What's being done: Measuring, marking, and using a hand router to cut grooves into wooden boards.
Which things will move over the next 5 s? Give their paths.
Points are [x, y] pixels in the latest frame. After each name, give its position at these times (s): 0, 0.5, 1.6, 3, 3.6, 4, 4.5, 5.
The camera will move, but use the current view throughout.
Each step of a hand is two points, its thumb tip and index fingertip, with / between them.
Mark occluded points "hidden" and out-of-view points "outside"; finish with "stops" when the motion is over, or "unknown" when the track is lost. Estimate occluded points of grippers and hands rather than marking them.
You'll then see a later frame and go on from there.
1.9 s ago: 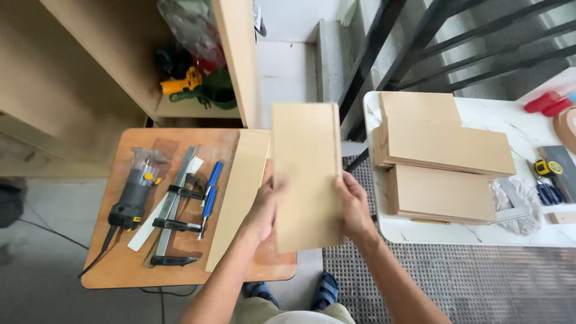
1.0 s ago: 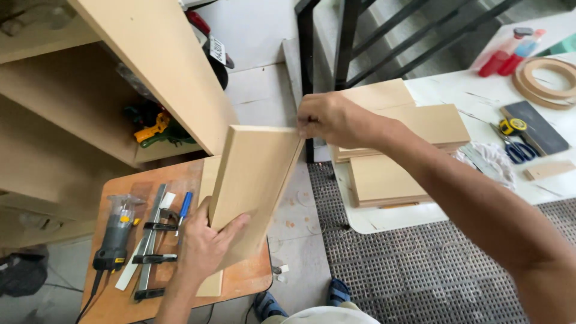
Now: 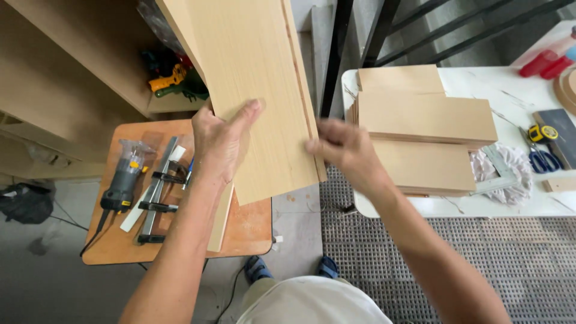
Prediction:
grooved wooden board: [256, 86] [275, 90] [382, 102] [398, 84] stops
plain wooden board: [421, 165] [421, 165] [421, 165] [421, 165] [424, 175] [460, 190] [415, 207] [297, 241]
left hand: [256, 104]/[248, 92] [278, 100]/[265, 88] [329, 91]/[328, 92] [353, 76]/[332, 64] [384, 182]/[378, 180] [390, 192]/[381, 183] [293, 191]/[294, 188] [270, 213]/[262, 197]
right hand: [309, 144]/[308, 129] [328, 175]/[326, 151] [453, 103]/[448, 96] [466, 69]/[482, 56] [470, 197]/[479, 193] [514, 189]/[485, 173] [482, 149]/[480, 162] [358, 151]/[354, 181]

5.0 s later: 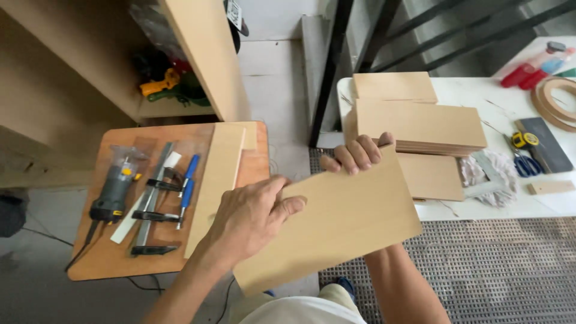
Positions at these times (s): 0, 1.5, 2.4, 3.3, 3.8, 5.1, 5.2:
plain wooden board: [328, 219] [276, 178] [233, 207] [272, 205] [268, 206] [271, 199] [271, 199]
left hand: [298, 194]/[287, 179] [217, 209]/[228, 195] [218, 191]/[223, 179] [234, 211]/[206, 189] [232, 219]/[204, 194] [187, 195]/[175, 188] [213, 192]/[203, 180]
right hand: [382, 136]/[380, 164] [316, 224]/[313, 202] [277, 214]/[279, 186] [281, 198]/[287, 197] [279, 196]/[284, 198] [350, 207]/[357, 198] [391, 200]/[395, 194]

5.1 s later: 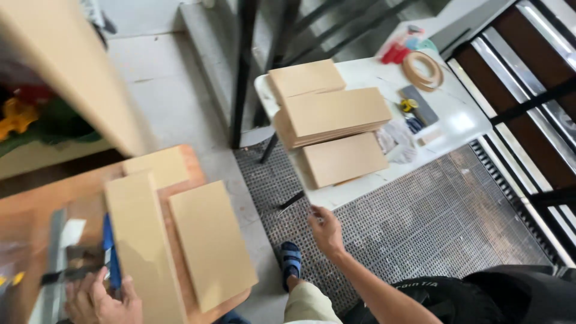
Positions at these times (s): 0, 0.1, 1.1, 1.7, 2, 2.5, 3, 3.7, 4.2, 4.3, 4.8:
metal try square: [402, 144] [402, 144] [433, 130] [371, 163] [296, 197] [256, 200] [244, 182] [242, 181] [237, 181] [234, 180] [228, 181]
yellow pencil: [345, 182] [345, 182] hidden hidden [365, 183] [318, 176] [267, 169] [267, 165] [254, 158] [251, 156] [239, 164]
left hand: [124, 278]/[104, 277] [159, 260]/[141, 253] [407, 145]/[404, 138] [348, 143]/[344, 149] [268, 196]/[234, 206] [226, 199]/[192, 210] [208, 194]/[184, 195] [206, 190]/[183, 195] [205, 188]/[181, 192] stops
right hand: [310, 218]/[312, 206] [341, 197]/[342, 189] [426, 146]/[428, 145] [392, 184]/[388, 172] [378, 185]/[373, 180] [281, 190]/[280, 202] [264, 177]/[263, 178] [262, 171]/[261, 175] [245, 162]/[239, 144] [237, 154]/[238, 157] [226, 171]/[221, 170]

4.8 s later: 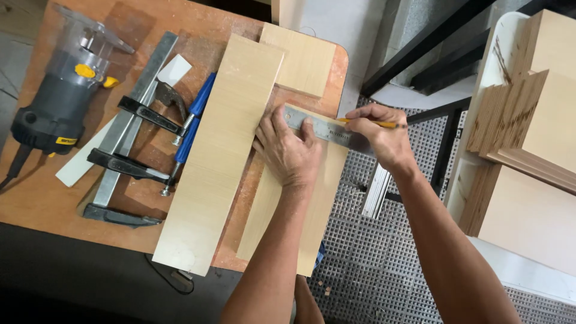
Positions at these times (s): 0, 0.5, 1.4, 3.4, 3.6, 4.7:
metal try square: [344, 137] [345, 137] [343, 138] hidden [338, 208] [350, 214]
yellow pencil: [369, 122] [366, 125] [366, 127] hidden hidden [394, 229]
left hand: [309, 123]/[282, 107] [309, 124]/[281, 106] [309, 124]/[282, 108] [287, 179]/[265, 166] [294, 205]/[273, 194] [293, 205]/[273, 200]

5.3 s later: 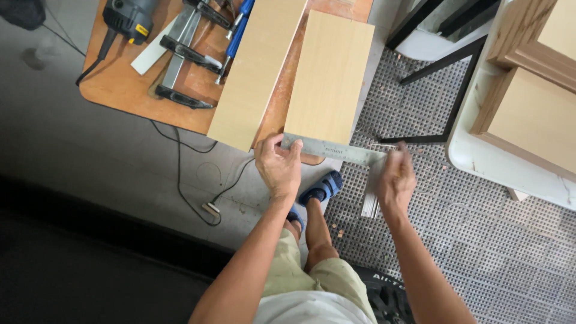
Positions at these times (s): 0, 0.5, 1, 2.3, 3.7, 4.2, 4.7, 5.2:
plain wooden board: [329, 81] [329, 81] [329, 81] [329, 81] [393, 73] [350, 72] [356, 102] [381, 76]
metal try square: [347, 154] [333, 151] [331, 151] [351, 152] hidden hidden outside hidden
yellow pencil: [375, 159] [358, 148] [355, 147] hidden hidden hidden hidden hidden
left hand: [300, 142]/[282, 137] [299, 143]/[282, 138] [299, 143]/[282, 138] [301, 145]/[286, 137] [377, 145]/[355, 103] [358, 150]/[342, 106] [349, 165]/[325, 117] [370, 153]/[338, 102]
right hand: [390, 153]/[393, 144] [340, 147]/[337, 142] [337, 145]/[332, 140] [372, 150]/[374, 138] [568, 122]/[561, 122] outside outside [548, 163]/[547, 160]

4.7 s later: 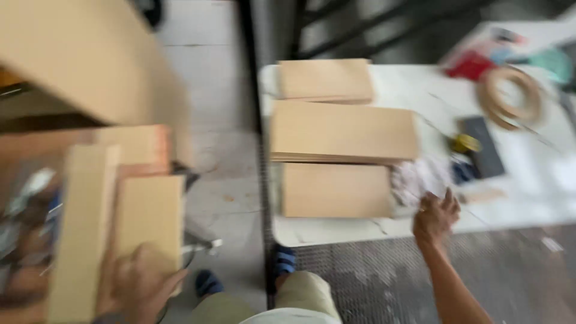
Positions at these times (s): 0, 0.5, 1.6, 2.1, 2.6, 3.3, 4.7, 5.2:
plain wooden board: [148, 232] [147, 216] [146, 228] [148, 228] [149, 229] [158, 221] [153, 213] [155, 213]
long narrow wooden board: [84, 232] [84, 232] [88, 227] [85, 226] [80, 222] [109, 192] [122, 190] [122, 191]
left hand: [185, 273]/[144, 244] [177, 268]/[131, 239] [131, 165]/[131, 124] [123, 161]/[113, 123] [84, 253]/[47, 229] [119, 212]/[81, 196] [137, 215]/[96, 200] [136, 216]/[95, 201]
right hand: [430, 200]/[433, 197] [371, 192]/[372, 189] [158, 235]/[167, 230] [158, 235]/[168, 229] [158, 247]/[172, 234] [158, 241]/[173, 228] [151, 236]/[166, 223] [153, 236]/[166, 223]

